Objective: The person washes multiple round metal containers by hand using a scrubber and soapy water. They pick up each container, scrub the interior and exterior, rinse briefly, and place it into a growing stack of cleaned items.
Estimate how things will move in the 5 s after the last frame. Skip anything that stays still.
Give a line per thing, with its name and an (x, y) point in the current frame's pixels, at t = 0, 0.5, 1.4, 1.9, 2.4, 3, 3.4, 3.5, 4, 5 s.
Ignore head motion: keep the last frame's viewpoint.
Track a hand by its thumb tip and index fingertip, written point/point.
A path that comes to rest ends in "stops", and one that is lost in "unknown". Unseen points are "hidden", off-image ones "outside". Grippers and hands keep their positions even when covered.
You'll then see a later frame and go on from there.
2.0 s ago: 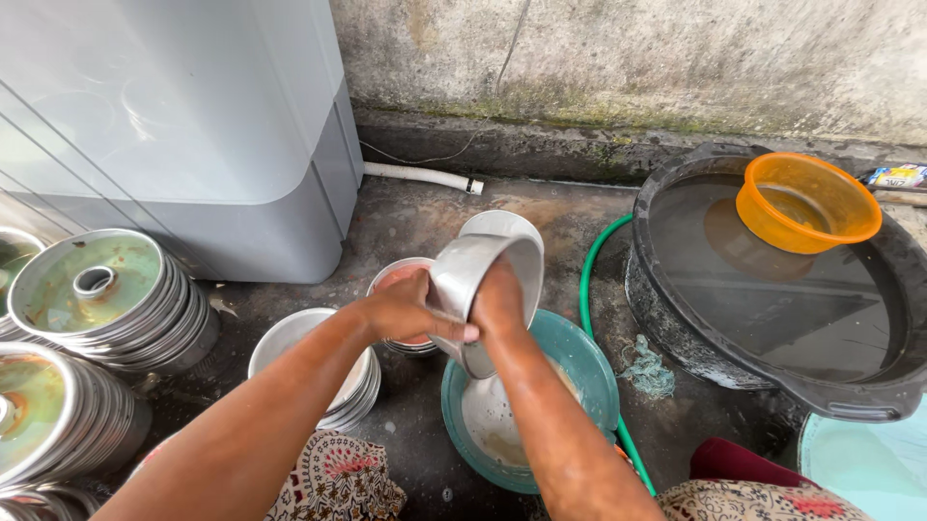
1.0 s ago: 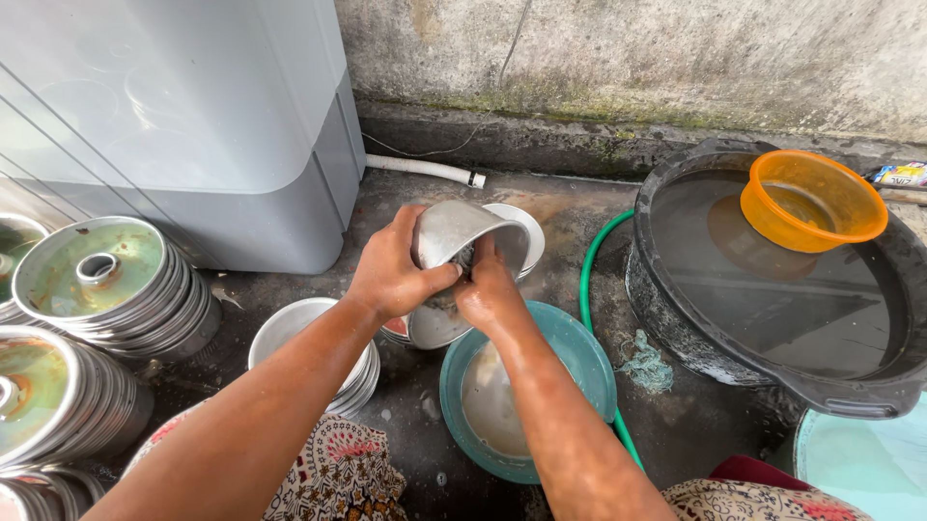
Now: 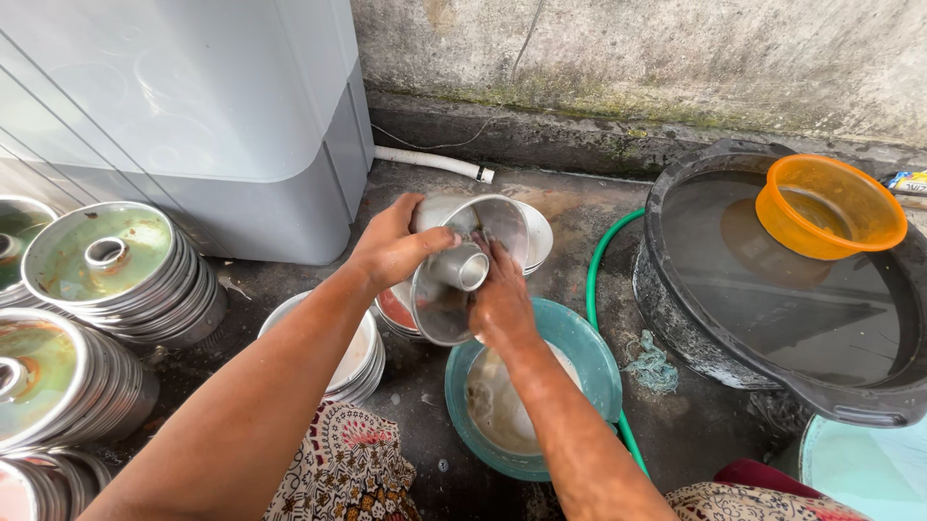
aluminium tube cake pan: (465, 268) (462, 261) (429, 319) (412, 269) (470, 298) (448, 220) (473, 276) (443, 241) (467, 299) (521, 233)
grey mesh scrubber: (479, 246) (493, 255) (525, 352) (477, 372) (520, 262) (492, 275) (525, 241) (483, 266) (498, 349) (513, 323)
left hand: (450, 241)/(424, 205) (443, 243)/(417, 202) (430, 267)/(421, 289) (413, 246)/(408, 237) (500, 272)/(498, 268) (434, 211)/(450, 212) (463, 229)/(469, 259) (428, 196)/(443, 232) (480, 269)/(469, 290) (400, 290)/(383, 264)
right hand: (477, 292)/(471, 252) (461, 297)/(451, 272) (523, 353)/(537, 351) (472, 354)/(460, 346) (526, 240)/(525, 241) (518, 269)/(514, 251) (532, 238)/(527, 207) (499, 257)/(498, 218) (490, 280)/(467, 293) (497, 297)/(495, 312)

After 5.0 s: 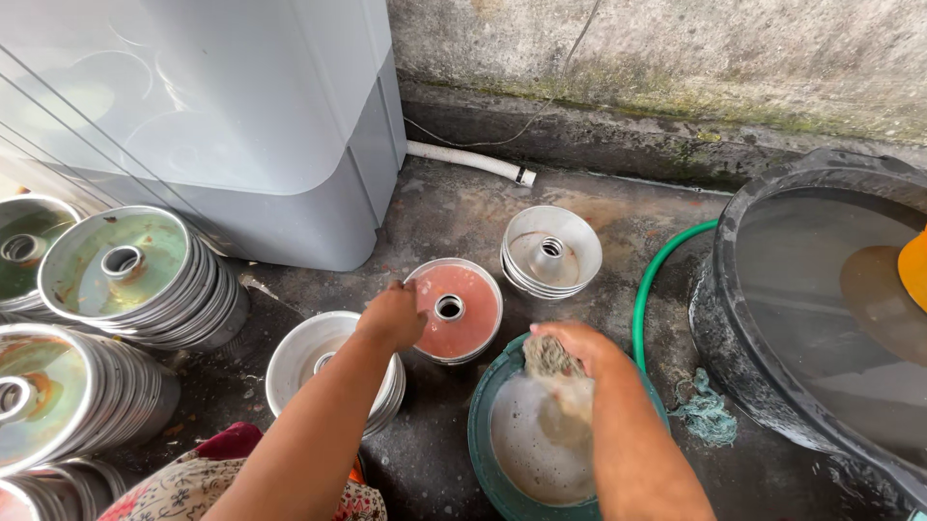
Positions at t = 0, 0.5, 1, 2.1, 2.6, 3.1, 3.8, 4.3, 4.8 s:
aluminium tube cake pan: (450, 308) (452, 300) (461, 296) (512, 229) (483, 205) (512, 377) (515, 368) (521, 370) (501, 390)
grey mesh scrubber: (549, 357) (566, 479) (552, 475) (588, 425) (552, 500) hidden hidden (466, 364) (465, 363)
left hand: (425, 317)/(408, 284) (410, 301)/(402, 300) (412, 296)/(407, 284) (476, 248)/(480, 243) (437, 193)/(415, 155) (503, 288)/(447, 215) (512, 325)/(451, 248) (507, 320)/(462, 243) (498, 317)/(467, 234)
right hand: (532, 327)/(529, 342) (554, 448)/(568, 440) (537, 401)/(544, 399) (565, 466)/(570, 426) (534, 491)/(532, 484) (459, 317)/(444, 289) (456, 354)/(461, 335) (455, 360)/(458, 339) (463, 381)/(450, 349)

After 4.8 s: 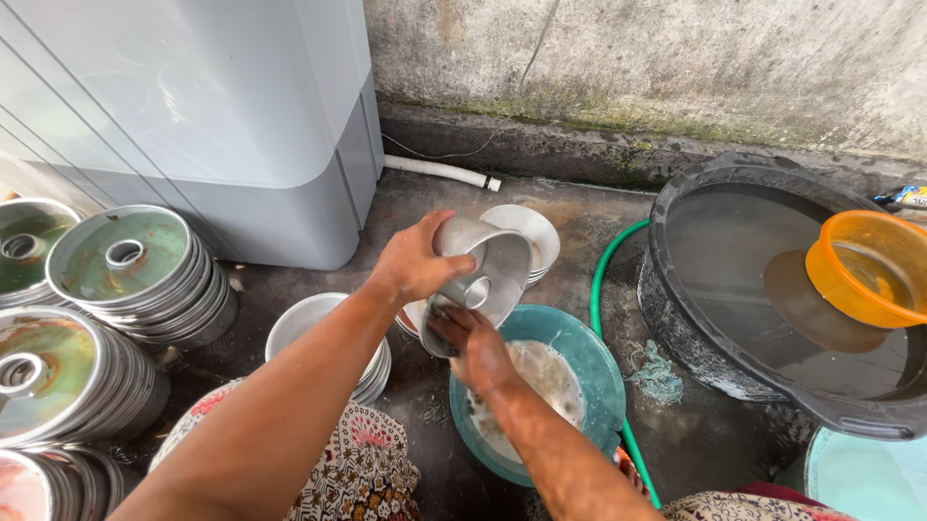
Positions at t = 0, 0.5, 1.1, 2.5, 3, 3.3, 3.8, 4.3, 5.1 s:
aluminium tube cake pan: (475, 284) (460, 290) (422, 321) (519, 297) (513, 293) (503, 311) (480, 313) (480, 283) (425, 307)
grey mesh scrubber: (445, 319) (444, 322) (488, 355) hidden hidden hidden (502, 291) (524, 339) (554, 405)
left hand: (472, 269)/(444, 207) (452, 273)/(447, 222) (432, 297)/(420, 258) (508, 341)/(494, 244) (511, 320)/(464, 244) (491, 322)/(461, 262) (472, 294)/(448, 247) (459, 256)/(426, 233) (433, 280)/(428, 292)
right hand: (444, 335)/(432, 306) (456, 344)/(440, 309) (505, 368)/(490, 352) (505, 271)/(492, 265) (490, 279)/(494, 265) (480, 287)/(483, 273) (489, 303)/(484, 293) (444, 296)/(429, 266) (542, 413)/(556, 385)

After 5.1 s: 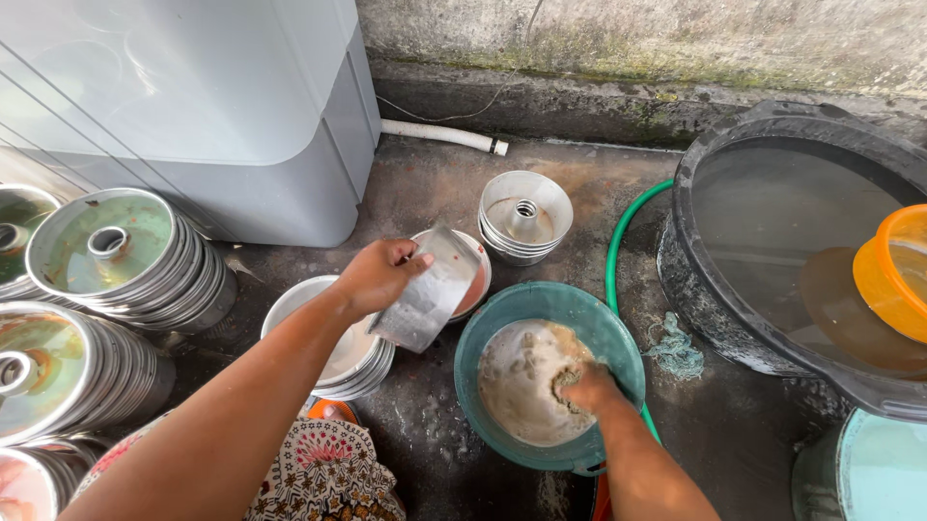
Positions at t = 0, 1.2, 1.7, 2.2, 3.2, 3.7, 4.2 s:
aluminium tube cake pan: (427, 289) (499, 238) (488, 258) (495, 312) (540, 207) stops
aluminium tube cake pan: (466, 275) (466, 275) (466, 275) (466, 275) (466, 275) (447, 140) (421, 91)
grey mesh scrubber: (566, 385) (565, 255) (534, 225) (523, 346) (545, 418) stops
left hand: (432, 263)/(428, 276) (451, 179)/(462, 196) (489, 225)/(502, 228) (515, 291)/(509, 299) (398, 267)/(395, 267) (404, 279)/(393, 272) (422, 257)/(417, 241)
right hand: (554, 394)/(569, 364) (578, 237)/(552, 221) (530, 218)/(522, 191) (514, 300)/(495, 304) (538, 387)/(537, 399) (529, 388)/(533, 399) (533, 394)/(533, 399)

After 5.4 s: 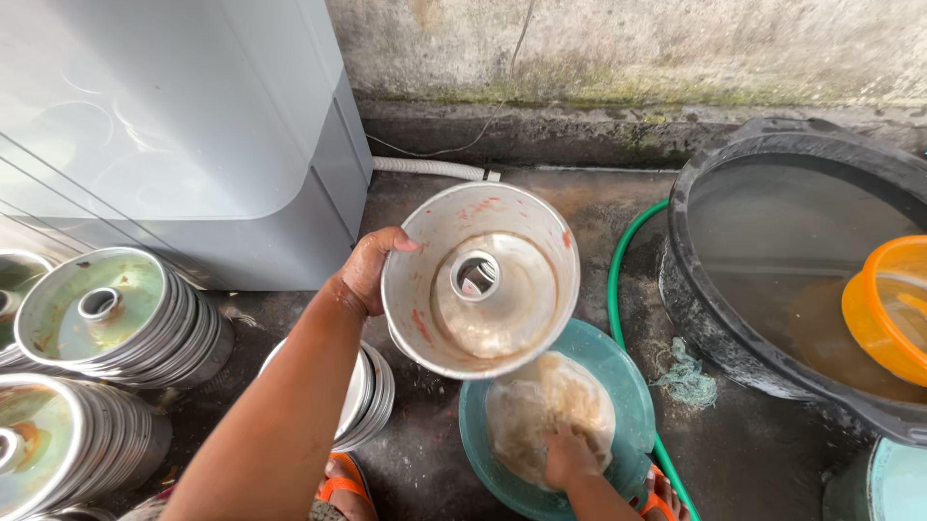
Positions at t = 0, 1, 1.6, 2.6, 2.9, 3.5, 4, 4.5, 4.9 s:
aluminium tube cake pan: (479, 278) (454, 390) (452, 342) (481, 346) (471, 325) (428, 387) (415, 388) (407, 342) (508, 404)
grey mesh scrubber: (569, 434) hidden hidden (444, 356) hidden hidden hidden (484, 412) hidden
left hand: (407, 239)/(448, 239) (445, 322)/(417, 237) (462, 323)/(401, 239) (467, 315)/(426, 235) (469, 316)/(416, 217) (433, 318)/(417, 261) (426, 338)/(399, 269) (425, 280)/(389, 249) (507, 374)/(503, 295)
right hand: (542, 459)/(535, 428) (435, 356)/(414, 322) (440, 359)/(424, 335) (435, 354)/(433, 331) (441, 345)/(441, 330) (436, 382)/(414, 347) (557, 406)/(538, 380) (494, 376)/(476, 376) (495, 289)/(487, 273)

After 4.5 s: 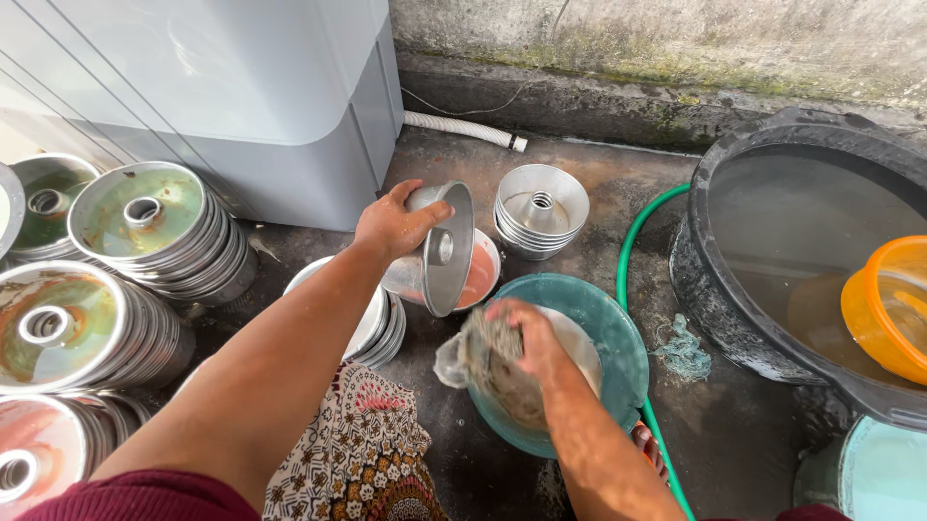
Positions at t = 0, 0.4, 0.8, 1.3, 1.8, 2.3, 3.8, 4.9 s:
aluminium tube cake pan: (435, 249) (508, 305) (503, 282) (505, 282) (481, 275) (478, 250) (489, 272) (486, 228)
grey mesh scrubber: (490, 344) hidden hidden hidden (502, 245) (466, 250) (541, 237) hidden
left hand: (450, 214)/(418, 185) (518, 305)/(521, 237) (502, 301)/(497, 214) (489, 300)/(467, 214) (465, 261)/(447, 206) (465, 225)/(421, 192) (515, 244)/(508, 238) (479, 175)/(484, 213)
right hand: (503, 313)/(486, 312) (514, 231)/(508, 217) (494, 235)/(484, 217) (488, 239)/(487, 233) (488, 264)/(489, 245) (436, 274)/(433, 244) (540, 215)/(541, 203) (494, 242)/(487, 223)

